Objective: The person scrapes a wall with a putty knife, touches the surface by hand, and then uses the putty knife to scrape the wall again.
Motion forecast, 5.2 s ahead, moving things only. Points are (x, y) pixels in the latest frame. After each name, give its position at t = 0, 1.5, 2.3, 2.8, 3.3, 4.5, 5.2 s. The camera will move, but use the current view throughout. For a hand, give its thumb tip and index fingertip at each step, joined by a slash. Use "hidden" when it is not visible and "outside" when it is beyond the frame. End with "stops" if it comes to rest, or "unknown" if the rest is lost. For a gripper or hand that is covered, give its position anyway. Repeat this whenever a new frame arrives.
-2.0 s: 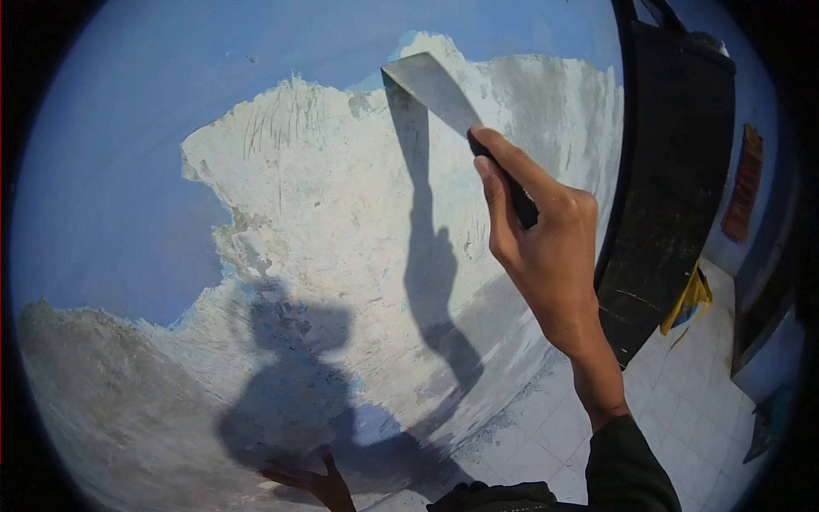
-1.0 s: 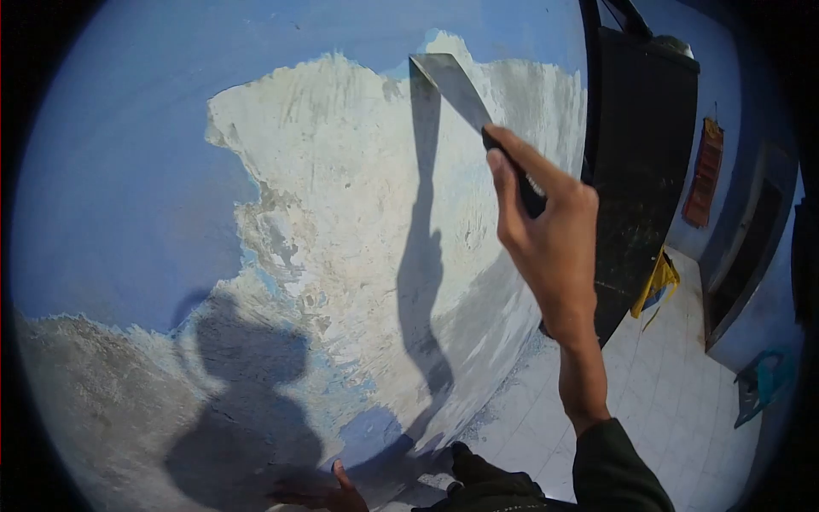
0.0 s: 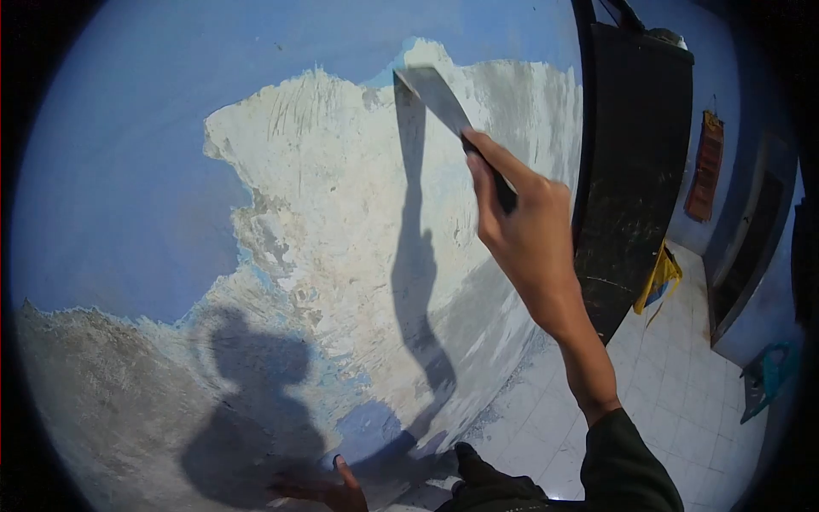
metal putty knife with black handle: (457, 122) (458, 75) (457, 111) (466, 114) (459, 83) (459, 106) (459, 59)
left hand: (342, 469)/(333, 454) (338, 460)/(317, 450) (335, 457)/(310, 453) (346, 456)/(318, 456) (351, 459)/(320, 462) (345, 457)/(313, 462) (344, 460)/(314, 459)
right hand: (475, 159)/(472, 138) (479, 127)/(475, 109) (476, 149)/(473, 122) (484, 144)/(476, 123) (482, 122)/(474, 104) (486, 139)/(477, 118) (486, 107)/(480, 87)

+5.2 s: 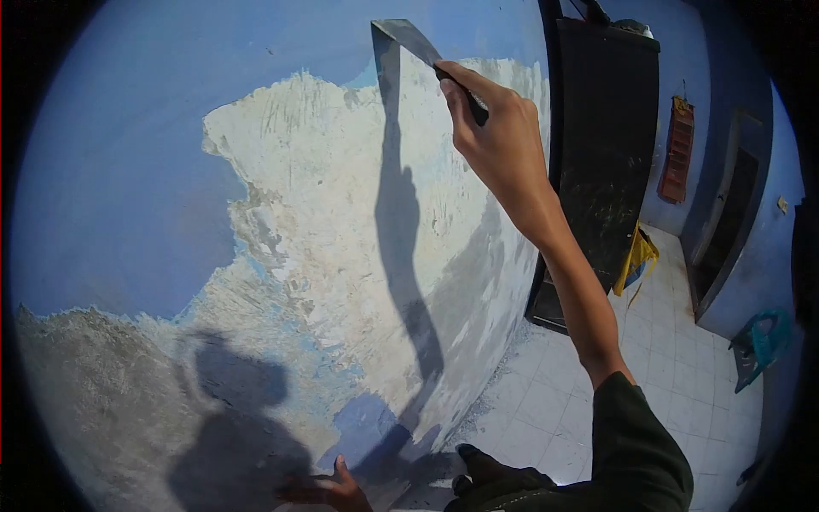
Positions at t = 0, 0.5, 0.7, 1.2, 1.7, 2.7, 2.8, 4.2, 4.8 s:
metal putty knife with black handle: (431, 59) (503, 418) (486, 413) (528, 379) (532, 320) (460, 95) (464, 107) (463, 96) (465, 93)
left hand: (344, 458)/(314, 460) (433, 459)/(413, 452) (476, 419)/(474, 424) (516, 356)/(505, 357) (521, 345)/(490, 337) (383, 397)/(327, 429) stops
right hand: (456, 101)/(451, 84) (507, 428)/(506, 434) (501, 421)/(498, 432) (539, 389)/(536, 391) (543, 326)/(533, 306) (482, 130)/(477, 103) (483, 137)/(478, 110) (485, 126)/(475, 104) (487, 126)/(478, 104)

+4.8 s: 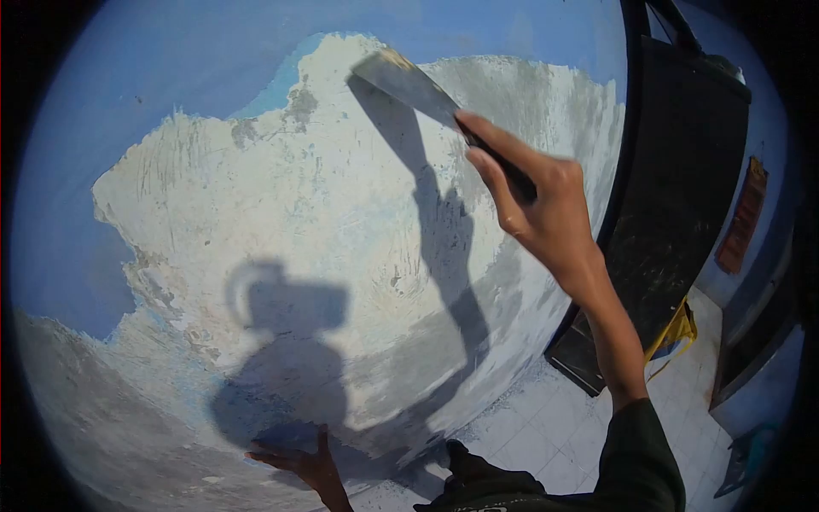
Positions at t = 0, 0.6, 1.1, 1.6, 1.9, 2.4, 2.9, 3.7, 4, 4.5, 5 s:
metal putty knife with black handle: (444, 111) (452, 137) (453, 120) (438, 101) (435, 108) (425, 94) (419, 93) (448, 169) (456, 153) (450, 120) (435, 93)
right hand: (474, 170)/(466, 131) (475, 172)/(465, 135) (480, 169)/(471, 131) (468, 169)/(459, 127) (465, 156)/(457, 116) (453, 148)/(447, 106) (454, 154)/(445, 115) (469, 204)/(460, 160) (476, 182)/(467, 142) (476, 166)/(467, 124) (465, 145)/(455, 105)

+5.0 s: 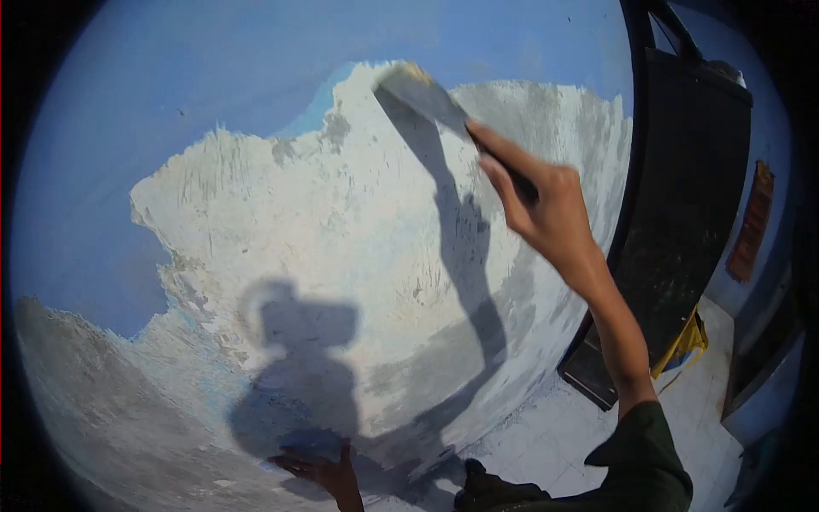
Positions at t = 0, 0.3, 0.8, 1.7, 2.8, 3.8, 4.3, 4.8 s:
metal putty knife with black handle: (456, 120) (458, 129) (459, 144) (525, 426) (557, 329) (480, 170) (489, 162) (473, 141)
left hand: (349, 439)/(282, 448) (348, 441)/(280, 450) (346, 442)/(282, 449) (417, 90)/(374, 20) (474, 491)/(463, 487) (355, 423)/(270, 432) (357, 423)/(272, 431) (360, 422)/(281, 429)
right hand: (482, 168)/(473, 131) (486, 176)/(478, 140) (480, 178)/(471, 143) (539, 445)/(535, 429) (576, 343)/(568, 325) (499, 195)/(495, 161) (515, 195)/(506, 163) (506, 189)/(497, 157)

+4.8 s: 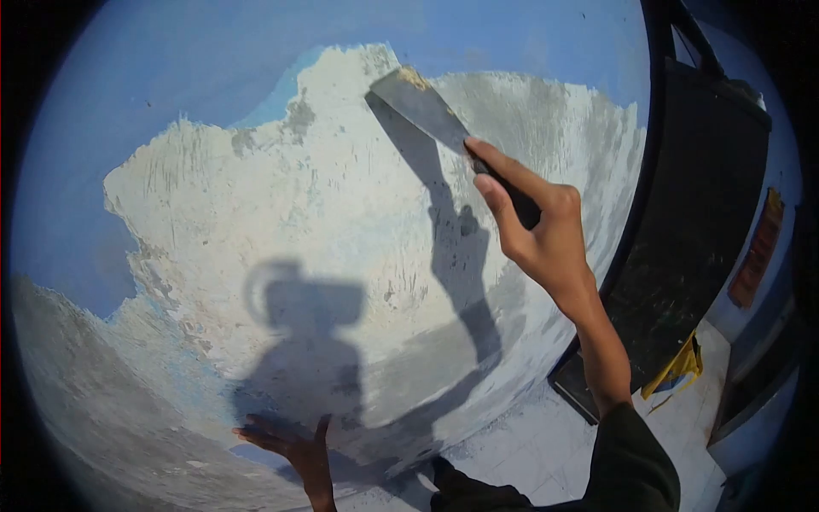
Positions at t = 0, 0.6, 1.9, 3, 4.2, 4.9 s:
metal putty knife with black handle: (453, 134) (456, 142) (452, 119) (451, 125) (439, 108) (443, 119)
right hand: (488, 191)/(480, 155) (483, 197)/(477, 158) (486, 182)/(477, 145) (482, 180)/(474, 143) (475, 177)/(465, 138) (474, 169)/(464, 130)

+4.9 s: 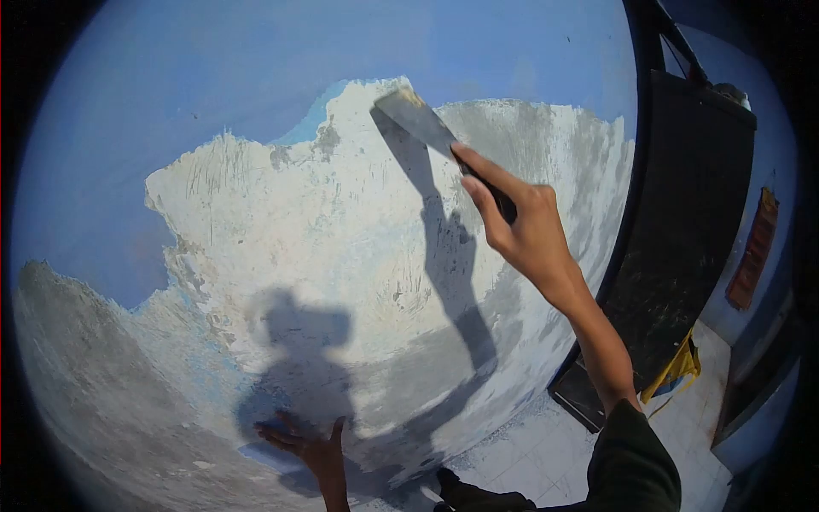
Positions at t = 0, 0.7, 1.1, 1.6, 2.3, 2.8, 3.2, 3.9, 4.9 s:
metal putty knife with black handle: (444, 143) (430, 168) (408, 122) (410, 157) (420, 144) (425, 164) (422, 110) (426, 136) hidden
left hand: (344, 421)/(276, 412) (343, 423)/(276, 414) (340, 422)/(277, 413) (336, 426)/(277, 414) (336, 427)/(276, 414) (333, 430)/(277, 416) (329, 431)/(278, 417) (342, 466)/(300, 452) (526, 161)/(492, 126)
right hand: (469, 183)/(461, 152) (454, 196)/(445, 163) (434, 173)/(429, 137) (431, 194)/(427, 157) (441, 183)/(437, 152) (445, 188)/(440, 156) (449, 176)/(444, 144) (450, 185)/(441, 157) (580, 501)/(580, 500)

